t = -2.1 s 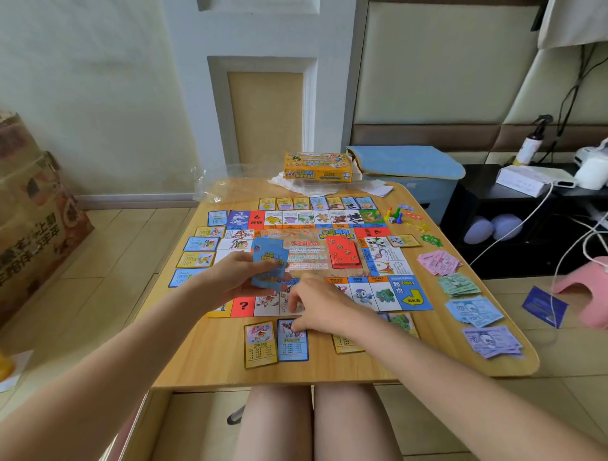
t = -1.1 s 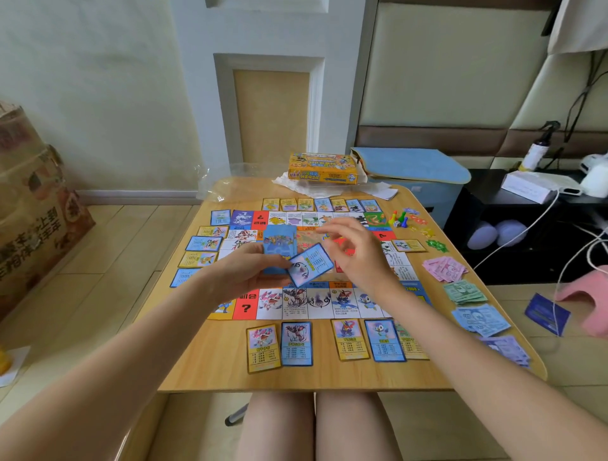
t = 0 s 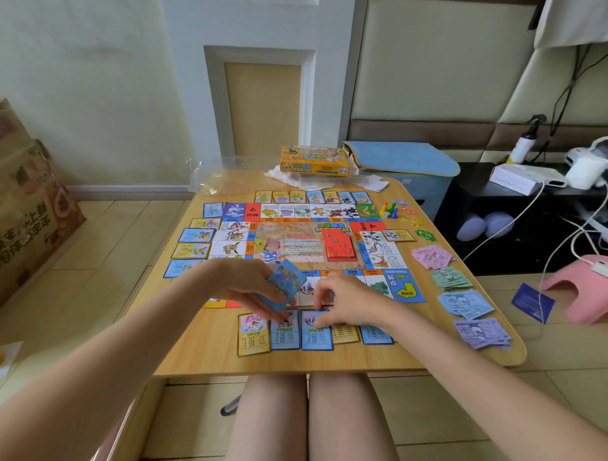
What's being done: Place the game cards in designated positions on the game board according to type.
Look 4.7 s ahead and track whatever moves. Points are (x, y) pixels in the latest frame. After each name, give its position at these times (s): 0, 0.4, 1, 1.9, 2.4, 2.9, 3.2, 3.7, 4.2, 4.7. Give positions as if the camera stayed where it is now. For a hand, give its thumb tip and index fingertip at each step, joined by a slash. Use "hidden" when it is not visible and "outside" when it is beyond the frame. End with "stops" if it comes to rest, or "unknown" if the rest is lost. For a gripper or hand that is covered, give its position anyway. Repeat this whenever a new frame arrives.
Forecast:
blue card with rainbow bird: hidden (294, 255) (293, 250) (337, 220) (412, 249) (402, 259) stops
blue card with serpent creature: hidden hidden hidden hidden (342, 229) (354, 235) (357, 242) (311, 243) (294, 280) (290, 245)
stack of blue game cards: (283, 283) (285, 266) (273, 235) (313, 227) hidden hidden hidden hidden hidden hidden
left hand: (283, 302)/(287, 301) (297, 276)/(301, 280) (284, 252)/(288, 253) (324, 244)/(330, 241) (349, 249)/(353, 248) (360, 256)/(362, 256) (359, 260)/(363, 260) (297, 233)/(307, 228) (273, 261)/(280, 261) (276, 244)/(281, 255)
right hand: (312, 324)/(316, 308) (301, 258)/(311, 264) (309, 262)/(302, 254) (340, 211)/(337, 203) (399, 248)/(393, 244) (393, 224)/(388, 231) (361, 234)/(360, 232) (332, 247)/(326, 242) (294, 283)/(293, 267) (302, 242)/(295, 241)

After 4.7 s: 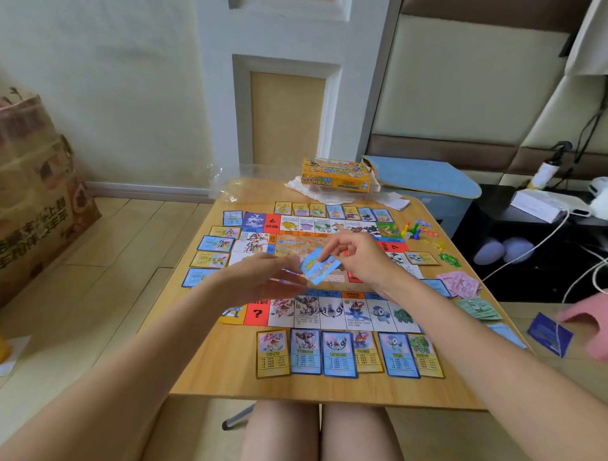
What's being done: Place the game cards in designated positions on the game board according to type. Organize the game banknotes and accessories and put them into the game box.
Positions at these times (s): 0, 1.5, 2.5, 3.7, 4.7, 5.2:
blue card with serpent creature: (320, 266) (436, 258) (434, 272) stops
stack of pink banknotes: (466, 283) (466, 283) (468, 282) (502, 237) (387, 185) (385, 191)
pile of blue-purple tokens: (421, 222) (421, 222) (421, 222) (421, 222) (419, 219) (416, 209)
left hand: (301, 261)/(304, 273) (387, 257)/(400, 257) (421, 278)/(430, 278) (449, 245)/(447, 239) (383, 187)/(384, 190) (381, 192)/(383, 195)
right hand: (328, 261)/(323, 261) (446, 255)/(438, 247) (468, 290)/(453, 273) (478, 246)/(475, 236) (419, 219)/(419, 214) (430, 206)/(427, 207)

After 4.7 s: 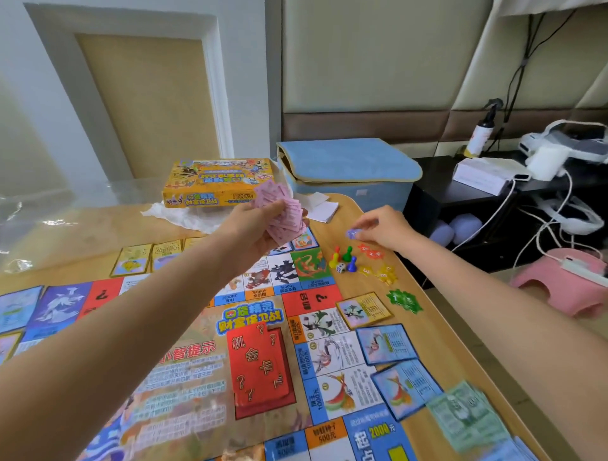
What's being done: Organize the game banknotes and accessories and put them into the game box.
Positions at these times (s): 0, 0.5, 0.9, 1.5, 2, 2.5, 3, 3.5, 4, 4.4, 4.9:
stack of pink banknotes: (280, 212) (280, 220) (282, 221) (278, 226) (281, 225) (273, 226) (277, 227) (276, 229) (282, 231) (276, 231) (274, 233)
pile of blue-purple tokens: (353, 233) (347, 218) stops
pile of red tokens: (371, 252) (371, 252) (356, 243) (356, 233) (381, 250) stops
pile of yellow tokens: (382, 274) (382, 274) (382, 274) (382, 274) (378, 275) (369, 260) (377, 255) (378, 250) (377, 249) (357, 242) (344, 245)
left hand: (285, 204)/(292, 205) (285, 212)/(291, 213) (288, 215)/(294, 215) (282, 218)/(288, 216) (286, 217)/(291, 216) (280, 220)/(284, 220) (283, 221)/(288, 220) (283, 222)/(289, 222) (288, 224)/(293, 222) (283, 223)/(288, 222) (280, 226)/(285, 222)
right hand: (354, 232)/(353, 223) (365, 213)/(362, 213) (355, 248)/(351, 238) (362, 240)/(354, 235) (367, 274)/(368, 267) (360, 260)/(375, 257) (377, 258)/(377, 250) (392, 260)/(376, 245) (388, 261)/(375, 240) (369, 246)/(356, 239) (355, 243)/(340, 235)

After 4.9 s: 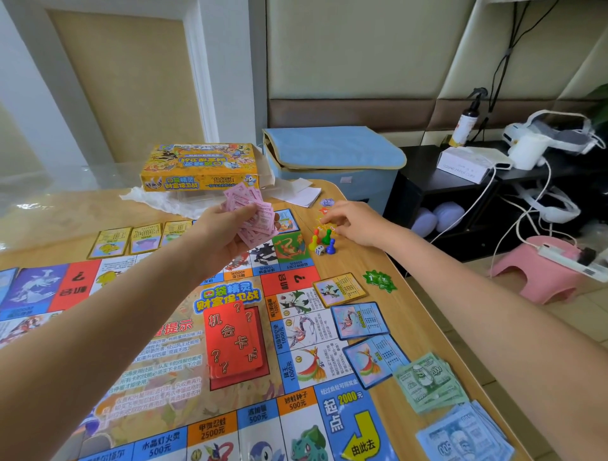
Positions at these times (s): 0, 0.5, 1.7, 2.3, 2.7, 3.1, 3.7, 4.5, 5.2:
stack of pink banknotes: (251, 214) (252, 213) (265, 213) (256, 217) (262, 221) (307, 249) (335, 315) (312, 291) (237, 265)
single pink banknote: hidden hidden hidden hidden hidden hidden (361, 347) (409, 331) hidden
pile of blue-purple tokens: (327, 202) (324, 202) (338, 214) stops
pile of green tokens: (379, 280) (379, 280) (375, 278) (358, 235) stops
left hand: (257, 207)/(264, 204) (259, 205)/(264, 204) (273, 206)/(275, 206) (263, 209)/(267, 208) (268, 213)/(274, 212) (315, 242)/(320, 241) (356, 314)/(363, 310) (324, 296)/(316, 283) (256, 271)/(260, 258)
right hand: (336, 226)/(321, 219) (338, 208)/(323, 207) (380, 289)/(359, 267) (355, 243)/(344, 239) (353, 243)/(341, 238) (383, 303)/(376, 293) (358, 321)/(370, 323) (412, 333)/(419, 325) (261, 273)/(274, 260)

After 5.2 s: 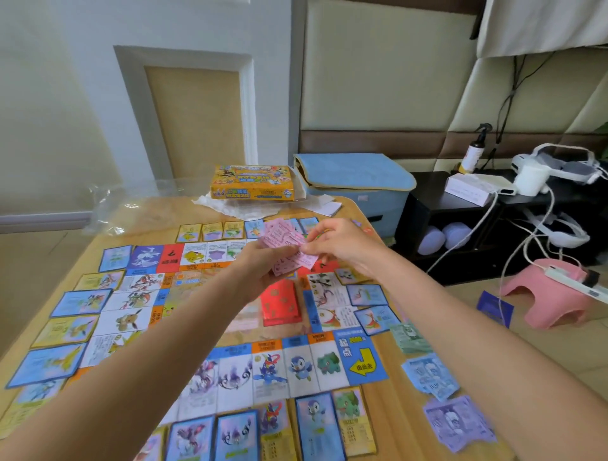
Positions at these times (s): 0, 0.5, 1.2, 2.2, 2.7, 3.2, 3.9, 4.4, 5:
stack of pink banknotes: (284, 245) (208, 220) (52, 249) outside (11, 278) (10, 281) (33, 277) (41, 281) (36, 278)
single pink banknote: (304, 255) (254, 204) (123, 260) (66, 305) (76, 288) (70, 255) (80, 266) stops
left hand: (296, 250)/(299, 242) (213, 217)/(216, 213) (67, 243)/(65, 241) (6, 270)/(7, 270) (19, 274)/(25, 273) (18, 275)/(25, 274) (42, 274)/(42, 271) (49, 278)/(49, 277) (45, 273)/(47, 271)
right hand: (300, 251)/(308, 244) (256, 207)/(255, 203) (131, 268)/(132, 253) (66, 295)/(65, 290) (77, 278)/(77, 272) (76, 246)/(74, 238) (88, 249)/(94, 248) (102, 274)/(109, 263) (109, 253)/(113, 251)

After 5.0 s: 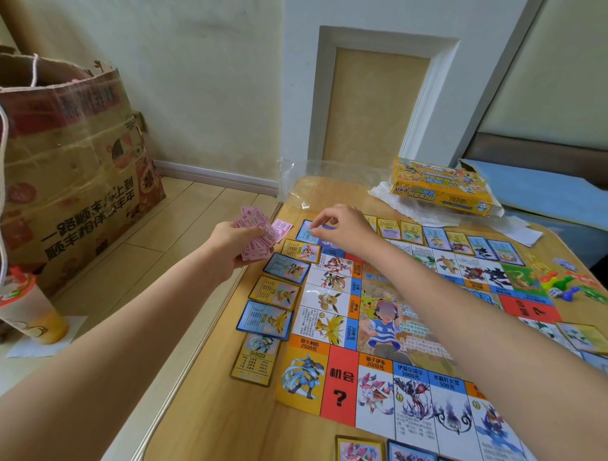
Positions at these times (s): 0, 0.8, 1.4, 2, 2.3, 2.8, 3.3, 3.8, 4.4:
stack of pink banknotes: (255, 234) (274, 251) (210, 234) (272, 288) (320, 388) (361, 408) (441, 370) (507, 341) outside
single pink banknote: hidden hidden (302, 223) (314, 303) (408, 441) outside outside stops
left hand: (265, 232)/(260, 229) (292, 257)/(289, 252) (222, 234)/(224, 229) (290, 293)/(294, 285) (351, 424)/(354, 406) (384, 430)/(387, 413) (469, 390)/(467, 382) (530, 348)/(534, 351) outside
right hand: (310, 227)/(310, 226) (296, 251)/(304, 248) (310, 233)/(310, 227) (318, 319)/(320, 297) outside outside (488, 362)/(495, 379) (531, 360)/(544, 369) outside

